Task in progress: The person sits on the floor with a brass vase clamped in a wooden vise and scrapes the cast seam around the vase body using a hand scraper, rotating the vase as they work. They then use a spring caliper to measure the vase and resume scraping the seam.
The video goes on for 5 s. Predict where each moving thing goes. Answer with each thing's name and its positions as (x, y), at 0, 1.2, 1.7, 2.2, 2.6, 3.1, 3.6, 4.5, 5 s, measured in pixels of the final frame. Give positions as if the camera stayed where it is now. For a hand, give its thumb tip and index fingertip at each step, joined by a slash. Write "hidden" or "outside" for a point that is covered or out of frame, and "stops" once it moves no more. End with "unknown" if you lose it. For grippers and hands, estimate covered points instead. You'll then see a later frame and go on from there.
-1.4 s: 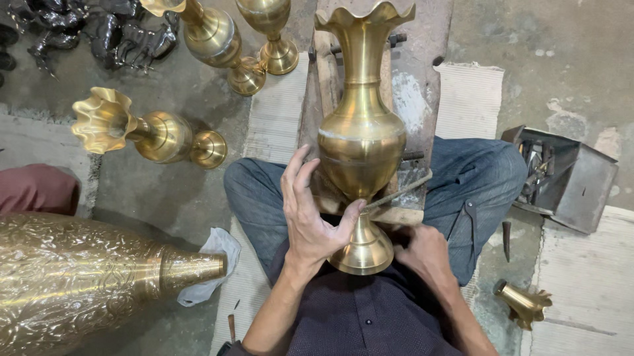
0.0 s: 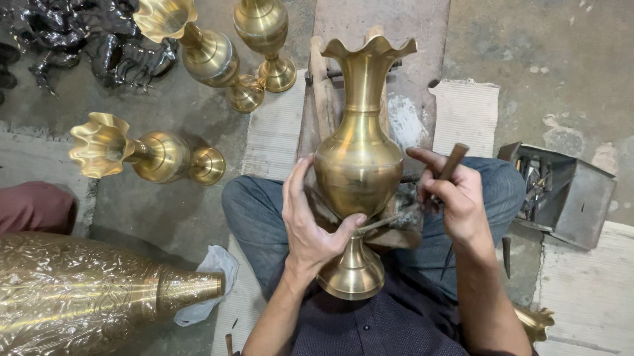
brass vase with ruffled rim: (359, 166) (371, 177) (374, 172) (374, 169) stops
wooden-handled hand scraper: (445, 175) (465, 160) (452, 145) (452, 143) (451, 145) (451, 142) (449, 144) (454, 149) (455, 160)
left hand: (367, 217)/(305, 158) (381, 245)/(318, 168) (385, 241)/(322, 164) (384, 238)/(320, 162) stops
right hand: (431, 181)/(410, 150) (425, 171)/(434, 145) (408, 154)/(417, 122) (406, 154)/(416, 130) (404, 154)/(412, 148) (403, 150)/(411, 150) (399, 150)/(408, 153) (404, 153)/(412, 161) (406, 162)/(413, 170)

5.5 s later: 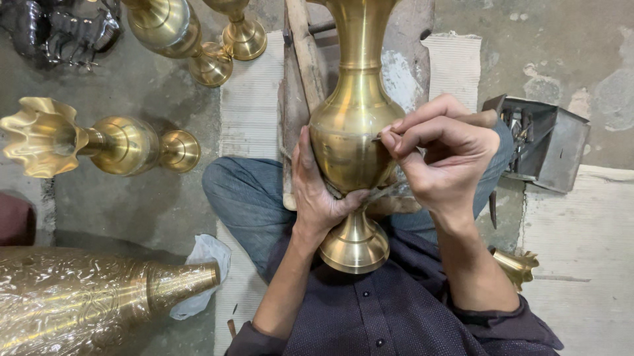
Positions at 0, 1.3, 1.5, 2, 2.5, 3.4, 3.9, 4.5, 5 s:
brass vase with ruffled rim: (357, 131) (345, 113) (345, 116) (346, 111) (349, 110) (352, 108) stops
wooden-handled hand scraper: (436, 129) (421, 88) (421, 97) (421, 106) (426, 108) (427, 118) (428, 124) (429, 133) (429, 138)
left hand: (371, 194)/(302, 128) (370, 166)/(291, 112) (368, 174)/(291, 114) (350, 170)/(289, 114) (342, 170)/(292, 113) (344, 168)/(294, 112) (344, 168)/(296, 111) (344, 168)/(297, 110) (338, 169)/(298, 113)
right hand: (388, 130)/(398, 141) (375, 94)/(384, 106) (376, 103)/(385, 116) (374, 108)/(383, 121) (376, 108)/(386, 122) (379, 116)/(390, 131) (381, 123)/(391, 139) (381, 132)/(392, 147) (381, 134)/(394, 151)

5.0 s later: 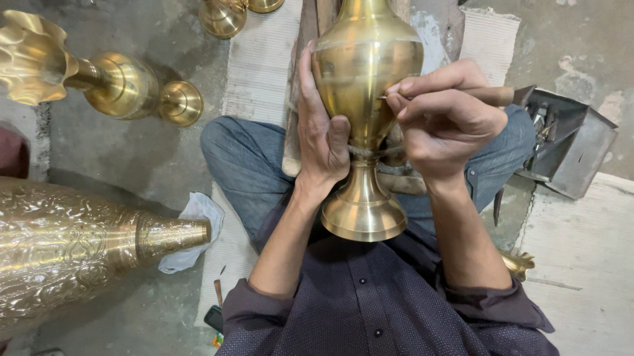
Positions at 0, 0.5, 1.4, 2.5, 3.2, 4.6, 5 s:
brass vase with ruffled rim: (367, 55) (369, 57) (368, 70) (369, 78) (369, 76) (363, 63) (364, 68)
wooden-handled hand scraper: (446, 97) (446, 103) (444, 118) (441, 131) (441, 133) (431, 94) (445, 112)
left hand: (338, 124)/(302, 58) (337, 119)/(303, 62) (339, 123)/(304, 64) (337, 126)/(302, 68) (337, 122)/(301, 70) (369, 116)/(304, 51) (340, 107)/(309, 48)
right hand: (391, 89)/(403, 110) (393, 94)/(405, 118) (389, 103)/(401, 129) (386, 122)/(398, 143) (386, 123)/(400, 145) (400, 109)/(406, 58) (392, 140)/(424, 64)

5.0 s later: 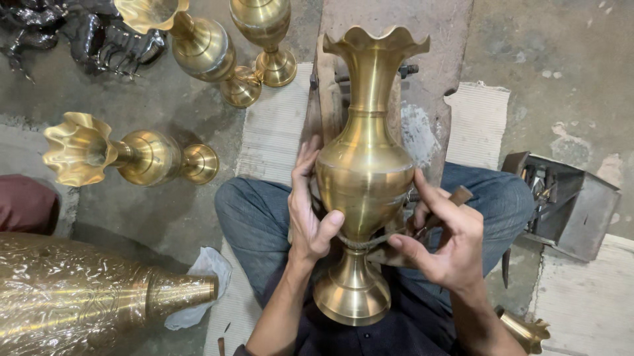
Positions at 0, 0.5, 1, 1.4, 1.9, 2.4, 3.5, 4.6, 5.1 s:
wooden-handled hand scraper: (439, 216) (423, 245) (434, 215) (424, 201) (439, 208) (460, 188) (433, 158) (433, 162) (434, 167)
left hand: (343, 211)/(316, 149) (326, 205)/(322, 149) (339, 214)/(315, 152) (340, 220)/(312, 160) (328, 204)/(317, 153) (352, 235)/(304, 156) (371, 240)/(314, 163) stops
right hand: (391, 237)/(418, 170) (375, 259)/(378, 237) (384, 241)/(418, 178) (383, 225)/(404, 162) (402, 219)/(421, 173) (430, 203)/(449, 157) (390, 164)/(400, 167) (390, 164)/(397, 168) (390, 168)/(399, 178)

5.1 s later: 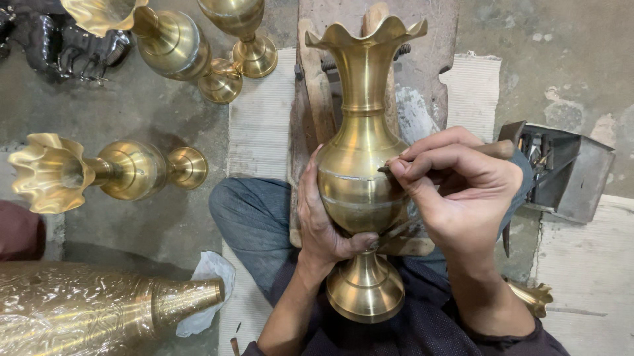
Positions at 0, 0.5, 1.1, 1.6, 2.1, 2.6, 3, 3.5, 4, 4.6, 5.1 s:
wooden-handled hand scraper: (447, 159) (447, 165) (448, 172) (450, 185) (451, 189) (453, 201) (454, 207) (451, 206) (451, 204) (453, 197) (453, 198)
left hand: (380, 237)/(311, 159) (379, 236)/(311, 158) (376, 235)/(311, 158) (377, 233)/(310, 158) (360, 231)/(310, 158) (349, 228)/(311, 160) (349, 229)/(310, 162) (347, 231)/(312, 164) (350, 231)/(310, 161) (351, 227)/(311, 162) (353, 224)/(311, 162)
right hand: (398, 164)/(408, 174) (400, 169)/(409, 175) (398, 174)/(408, 185) (399, 183)/(410, 196) (398, 183)/(413, 201) (398, 191)/(412, 209) (398, 194)/(413, 215) (400, 196)/(413, 216) (401, 198)/(415, 215) (399, 188)/(414, 210) (403, 187)/(417, 211)

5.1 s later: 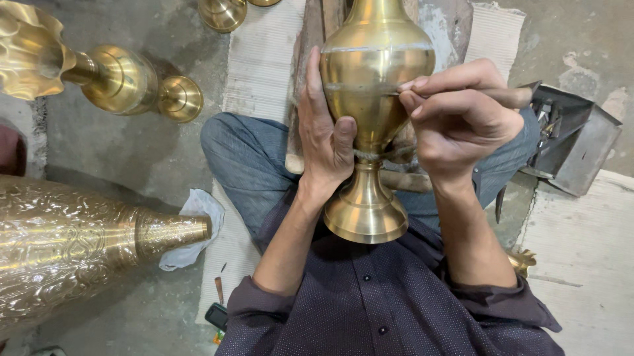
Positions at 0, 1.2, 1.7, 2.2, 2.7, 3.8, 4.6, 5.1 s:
wooden-handled hand scraper: (459, 96) (455, 111) (452, 117) (449, 118) (446, 123) (457, 132) hidden hidden
right hand: (406, 86)/(418, 111) (400, 105)/(414, 127) (400, 106)/(412, 127) (397, 111)/(410, 131) (394, 113)/(406, 136) (411, 130)/(425, 144) (397, 95)/(395, 66) (378, 23)/(367, 7)

